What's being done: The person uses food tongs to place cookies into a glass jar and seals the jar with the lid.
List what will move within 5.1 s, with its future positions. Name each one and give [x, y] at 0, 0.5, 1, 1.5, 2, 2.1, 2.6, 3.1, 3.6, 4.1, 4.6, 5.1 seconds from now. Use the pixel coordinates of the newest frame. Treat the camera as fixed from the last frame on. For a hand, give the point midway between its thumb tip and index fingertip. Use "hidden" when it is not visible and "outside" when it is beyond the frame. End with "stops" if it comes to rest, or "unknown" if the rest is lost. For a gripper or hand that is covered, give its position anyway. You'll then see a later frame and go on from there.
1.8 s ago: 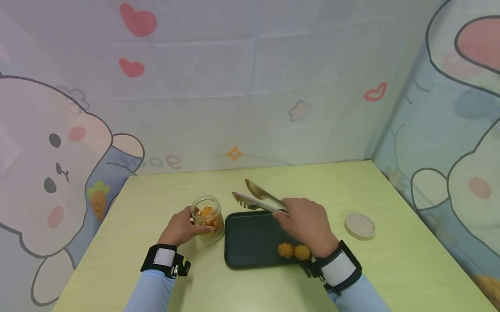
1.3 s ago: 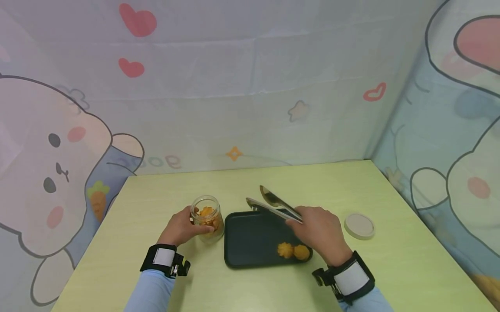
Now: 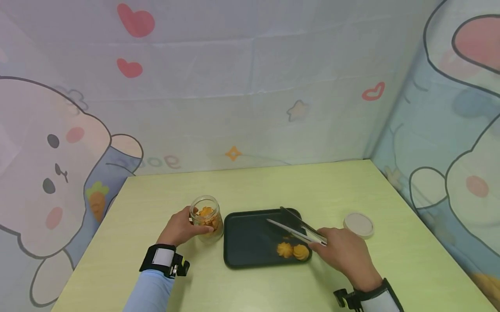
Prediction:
metal food tongs: [309, 235] [311, 244] [313, 248] [312, 245] [303, 237] [302, 236] [298, 230] [291, 220] [279, 208] [265, 200] [242, 197] [223, 200]
golden swirl cookie: [284, 250] [284, 250] [284, 250] [284, 243] [277, 229] [276, 228] [271, 222] [263, 213] [253, 200] [241, 193] [219, 192] [202, 198]
right hand: [314, 234] [317, 243] [319, 249] [317, 247] [310, 239] [310, 239] [307, 234] [301, 227] [291, 216] [280, 209] [261, 205] [243, 206]

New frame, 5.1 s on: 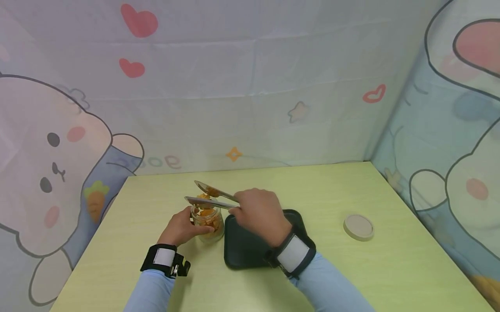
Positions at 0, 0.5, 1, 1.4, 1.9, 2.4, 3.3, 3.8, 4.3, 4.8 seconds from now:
metal food tongs: [224, 200] [221, 202] [231, 200] [244, 199] [261, 202] [274, 206] [301, 221] [316, 234] [325, 245] [330, 251]
golden swirl cookie: [203, 198] [205, 210] stops
right hand: [244, 207] [241, 208] [249, 206] [261, 207] [276, 210] [285, 213] [307, 222] [319, 236] [329, 247] [333, 253]

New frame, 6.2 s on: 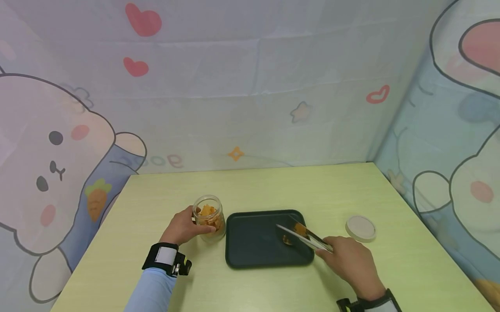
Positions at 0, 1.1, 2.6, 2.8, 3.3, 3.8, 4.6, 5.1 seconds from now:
metal food tongs: [317, 243] [295, 220] [226, 201] [226, 202] [229, 199] [242, 196] [284, 206] [297, 224]
golden swirl cookie: [290, 234] [269, 214] [207, 201] [206, 206] stops
right hand: [319, 244] [304, 224] [244, 207] [243, 207] [246, 205] [259, 203] [293, 213] [303, 225]

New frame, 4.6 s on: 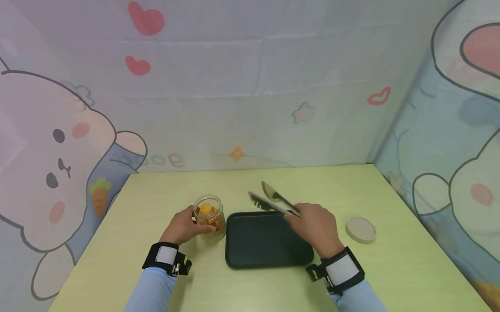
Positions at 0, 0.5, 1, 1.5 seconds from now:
metal food tongs: [285, 206] [297, 224] [299, 236] hidden
right hand: [294, 213] [303, 225] [302, 234] unknown

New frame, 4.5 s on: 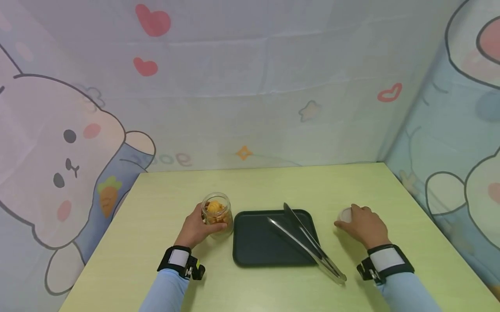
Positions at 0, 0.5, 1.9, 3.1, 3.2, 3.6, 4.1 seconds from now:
golden swirl cookie: [214, 205] [215, 207] [256, 215] hidden hidden hidden hidden
clear glass jar: [218, 216] [218, 215] [252, 220] [256, 224] stops
round white jar lid: [351, 218] [338, 211] [282, 215] [268, 217] stops
left hand: [227, 209] [227, 208] [259, 217] [267, 218] stops
right hand: [344, 214] [333, 206] [284, 205] [271, 207] stops

